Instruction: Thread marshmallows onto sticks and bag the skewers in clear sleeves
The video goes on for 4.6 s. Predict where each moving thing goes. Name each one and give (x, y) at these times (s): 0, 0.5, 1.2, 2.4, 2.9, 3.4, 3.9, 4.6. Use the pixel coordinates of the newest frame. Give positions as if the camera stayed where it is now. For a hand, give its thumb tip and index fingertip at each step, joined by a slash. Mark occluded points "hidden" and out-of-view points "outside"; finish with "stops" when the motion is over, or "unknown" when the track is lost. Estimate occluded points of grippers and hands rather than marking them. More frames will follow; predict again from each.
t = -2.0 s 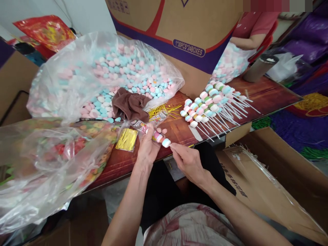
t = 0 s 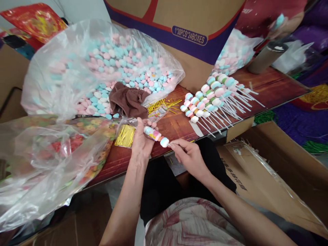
pastel marshmallow skewer: (157, 137) (156, 136) (157, 136) (154, 138) (152, 136) (152, 134) (153, 134) (161, 124)
clear printed plastic sleeve: (147, 130) (147, 129) (149, 131) (144, 130) (145, 131) (147, 130) (149, 131) (159, 122)
left hand: (140, 115)/(147, 123) (150, 118)/(154, 126) (151, 122)/(156, 127) (140, 118)/(148, 123) (142, 121)/(150, 124) (161, 123)/(159, 127) (161, 124)/(160, 128) (158, 131)/(157, 130)
right hand: (171, 144)/(168, 148) (167, 141)/(166, 148) (167, 141)/(169, 143) (168, 146)/(166, 152) (164, 143)/(161, 141) (166, 141)/(158, 137) (163, 139)/(166, 139) (170, 134)/(170, 141)

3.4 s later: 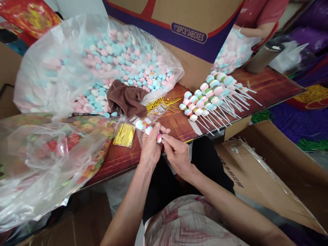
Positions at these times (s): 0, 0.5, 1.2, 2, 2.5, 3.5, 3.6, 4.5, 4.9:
pastel marshmallow skewer: (151, 132) (153, 132) (160, 122) (162, 121) (160, 123) (155, 123) (155, 123) (149, 123) (150, 119)
clear printed plastic sleeve: (146, 128) (148, 129) (158, 120) (161, 119) (158, 121) (151, 122) (153, 121) (148, 121) (149, 118)
left hand: (161, 121)/(158, 126) (161, 122)/(159, 126) (158, 129)/(157, 128) (163, 131)/(164, 128) (162, 132)/(162, 133) (164, 136)/(163, 137) (162, 134)/(161, 136) (159, 121)/(162, 124) (166, 129)/(171, 128)
right hand: (166, 140)/(158, 136) (163, 138)/(165, 137) (170, 132)/(169, 139) (170, 133)/(172, 140) (166, 132)/(171, 141) (165, 128)/(173, 138) (165, 129)/(171, 138) (165, 137)/(163, 140) (165, 142)/(167, 151)

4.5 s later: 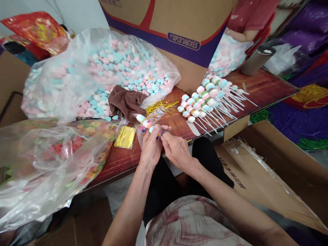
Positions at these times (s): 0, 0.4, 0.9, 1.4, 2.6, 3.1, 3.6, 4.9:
pastel marshmallow skewer: (149, 125) (149, 121) (144, 128) (135, 127) (130, 121) (153, 121) hidden (162, 119)
clear printed plastic sleeve: (147, 124) (148, 120) (142, 126) (132, 126) (130, 118) (153, 119) hidden (163, 117)
gold twist tie: hidden hidden hidden hidden hidden (148, 132) (151, 133) (161, 130)
left hand: (158, 123)/(161, 126) (165, 130)/(169, 130) (153, 127)/(156, 129) (147, 133)/(152, 129) (135, 131)/(137, 136) (152, 132)/(149, 134) unknown
right hand: (164, 138)/(162, 141) (164, 143)/(166, 152) (162, 146)/(159, 150) (149, 137)/(151, 146) (164, 115)/(160, 114) (157, 136)/(157, 138) (158, 134)/(160, 138) (169, 132)/(162, 134)

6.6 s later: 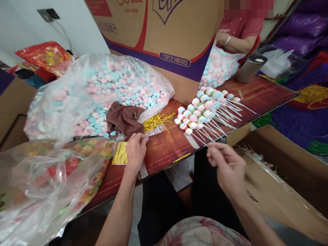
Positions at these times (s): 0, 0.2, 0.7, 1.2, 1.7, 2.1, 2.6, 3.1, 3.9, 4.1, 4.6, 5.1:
clear printed plastic sleeve: hidden (157, 128) (161, 144) (147, 143) (147, 147) (158, 142) (155, 146) (151, 142) (146, 140) (145, 141) (144, 142) (143, 144)
spare clear printed plastic sleeves: (154, 131) (157, 128) (160, 145) (160, 157) (159, 133) stops
left hand: (146, 138)/(147, 140) (151, 140)/(151, 143) (158, 147)/(153, 143) (146, 143)/(148, 143) (147, 145)/(144, 144) (158, 143)/(155, 143) (150, 143)/(151, 146) (146, 136)/(145, 141) (138, 134)/(140, 140) (137, 135)/(139, 140) (136, 137)/(140, 142) (135, 138)/(137, 143)
right hand: (212, 148)/(208, 146) (174, 155)/(171, 154) (158, 143)/(163, 145) (155, 142)/(164, 148) (164, 129)/(163, 119) (164, 144)/(164, 146) (166, 144)/(173, 158) (199, 120)/(200, 121) (195, 150)/(190, 151) (193, 153)/(189, 154) (192, 155)/(188, 156) (193, 159)/(189, 160)

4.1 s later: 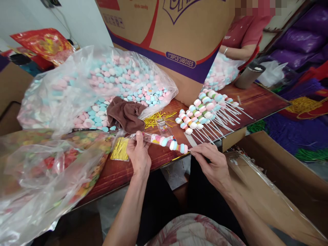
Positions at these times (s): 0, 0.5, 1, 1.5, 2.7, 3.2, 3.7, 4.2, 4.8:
clear printed plastic sleeve: (147, 137) (146, 138) (145, 140) (145, 140) (145, 141) (142, 136) (143, 137) (153, 133) (150, 133)
pastel marshmallow skewer: (171, 144) (172, 144) (172, 147) (172, 146) (165, 149) (163, 150) (163, 151) (162, 150) (165, 149)
left hand: (140, 130)/(141, 136) (139, 132)/(141, 138) (137, 133)/(139, 138) (137, 134)/(139, 141) (147, 135)/(147, 137) (153, 136)/(155, 137) (150, 136)/(153, 137) (156, 136)/(161, 140) (160, 137)/(165, 141)
right hand: (194, 151)/(190, 152) (193, 153)/(189, 154) (194, 157)/(190, 157) (190, 157)/(187, 158) (183, 158)/(180, 160) (178, 158)/(179, 165) (177, 163)/(174, 167) (173, 161)/(169, 164) (178, 159)/(175, 162)

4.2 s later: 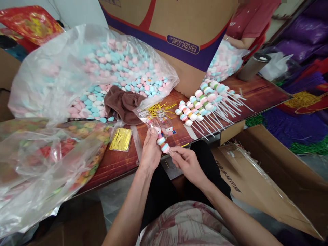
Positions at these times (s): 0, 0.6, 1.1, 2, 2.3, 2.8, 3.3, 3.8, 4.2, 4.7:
clear printed plastic sleeve: (152, 123) (148, 124) (152, 119) (148, 121) (149, 124) (146, 130) (147, 134) stops
left hand: (155, 126)/(160, 130) (159, 127)/(164, 131) (166, 130)/(170, 132) (162, 129)/(171, 133) (149, 119)/(163, 122) (156, 121)/(160, 130) (158, 126)/(161, 133) (157, 125)/(160, 134) (158, 127)/(162, 134) (158, 128)/(165, 134)
right hand: (172, 151)/(168, 154) (177, 149)/(174, 153) (172, 147)/(169, 151) (171, 149)/(164, 135) (172, 146)/(166, 134) (174, 145)/(164, 137) (171, 147)/(161, 139) (171, 150)/(157, 144) (173, 148)/(160, 141) (174, 148)/(161, 141)

